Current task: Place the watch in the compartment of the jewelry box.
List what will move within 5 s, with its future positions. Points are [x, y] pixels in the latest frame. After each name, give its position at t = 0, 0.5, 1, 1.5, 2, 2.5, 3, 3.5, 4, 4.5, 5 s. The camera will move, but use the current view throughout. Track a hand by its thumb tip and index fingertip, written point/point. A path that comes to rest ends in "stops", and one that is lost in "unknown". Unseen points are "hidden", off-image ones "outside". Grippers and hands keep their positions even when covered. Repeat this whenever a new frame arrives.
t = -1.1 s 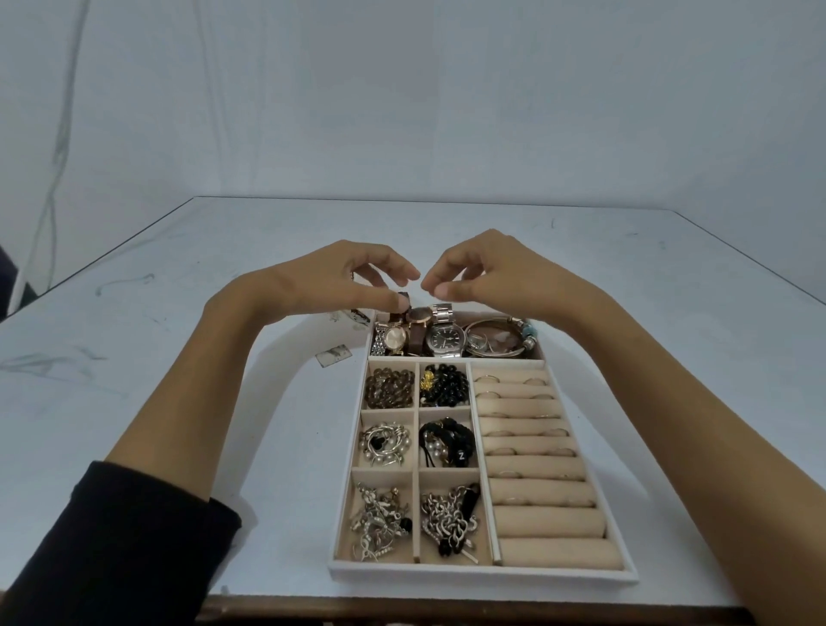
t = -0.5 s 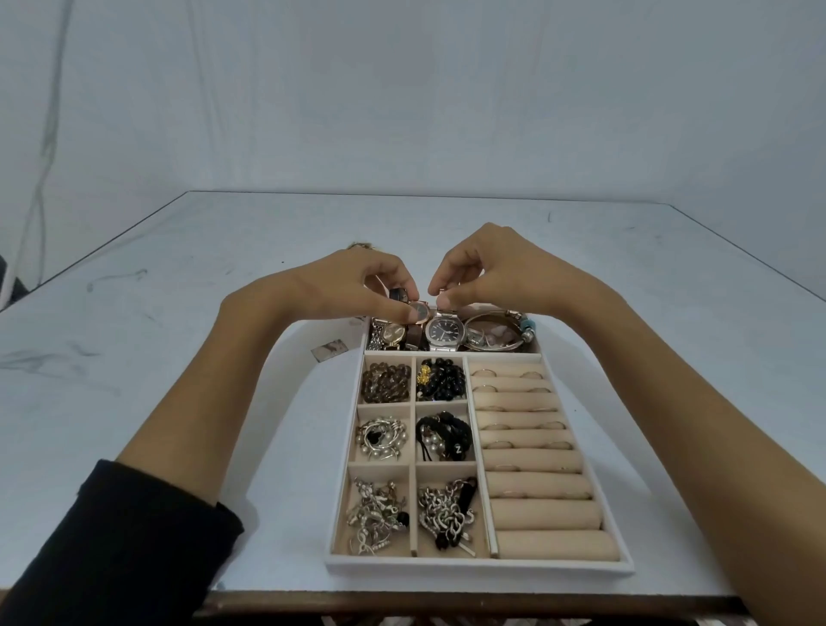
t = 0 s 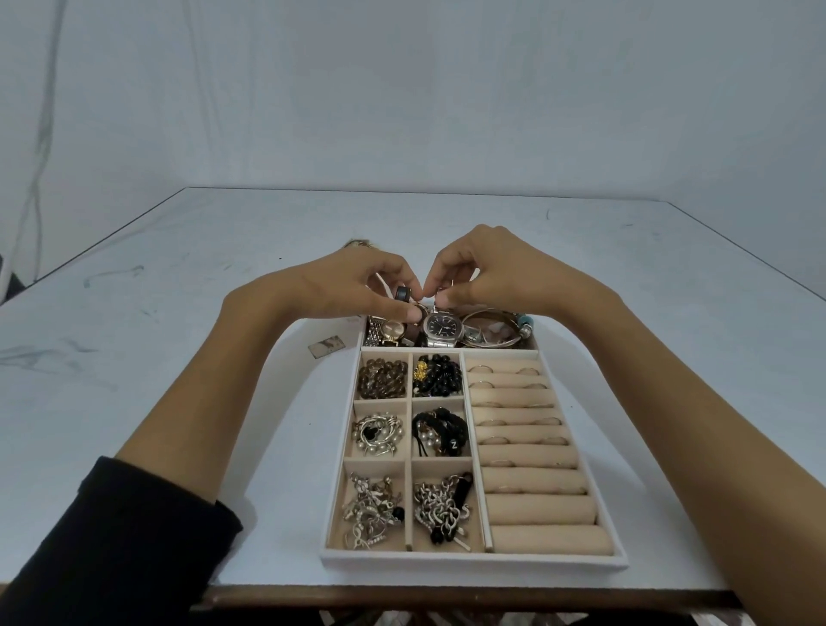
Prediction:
left hand: [424, 314]/[424, 298] [401, 295]/[411, 289] [408, 298]/[412, 292] [409, 299]/[410, 295] [413, 304]/[413, 300] [393, 308]/[400, 300] [386, 323]/[398, 312] [394, 326]/[402, 314] [393, 329]/[409, 312] [391, 327]/[402, 306] [388, 323]/[388, 307]
right hand: [432, 303]/[422, 294] [404, 308]/[411, 304] [393, 318]/[416, 319] [387, 340]/[405, 326] [405, 332]/[404, 330] [396, 289]/[397, 292] [394, 302]/[394, 285] [399, 309]/[400, 289] [400, 313]/[404, 295] [402, 303]/[397, 293] [397, 291]/[383, 293]

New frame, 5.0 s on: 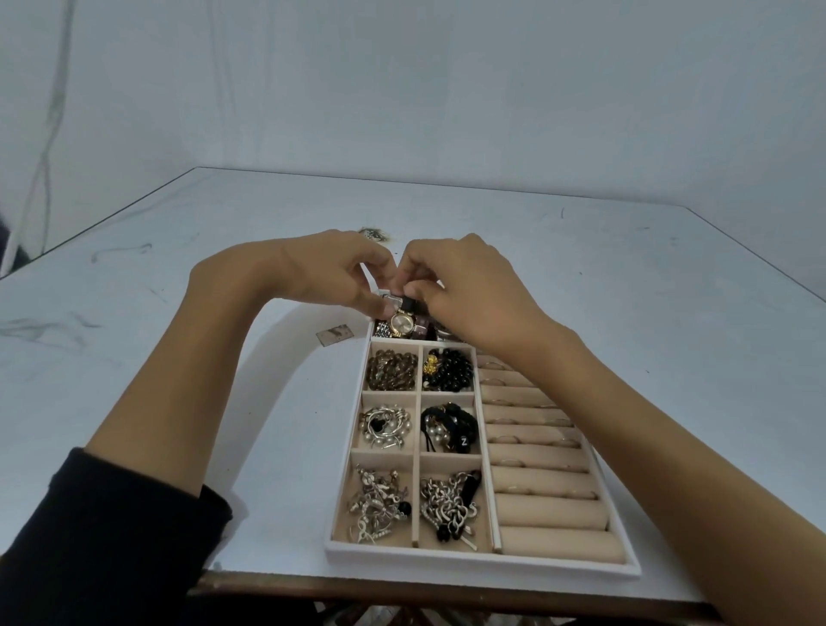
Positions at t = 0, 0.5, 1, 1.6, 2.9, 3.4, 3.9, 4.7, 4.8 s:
white jewelry box: [466, 422] [466, 422] [466, 422] [466, 422] [464, 419] [461, 418] [484, 433] [506, 253] [503, 247]
left hand: [399, 315]/[399, 298] [411, 318]/[406, 287] [404, 322]/[410, 291] [395, 254]/[406, 239] unknown
right hand: [410, 282]/[396, 283] [419, 274]/[404, 265] [410, 287]/[415, 290] [505, 226]/[489, 242] [535, 294]/[516, 291] [546, 347]/[538, 303] [570, 344]/[545, 296] [554, 180]/[519, 213] [550, 182]/[518, 209]

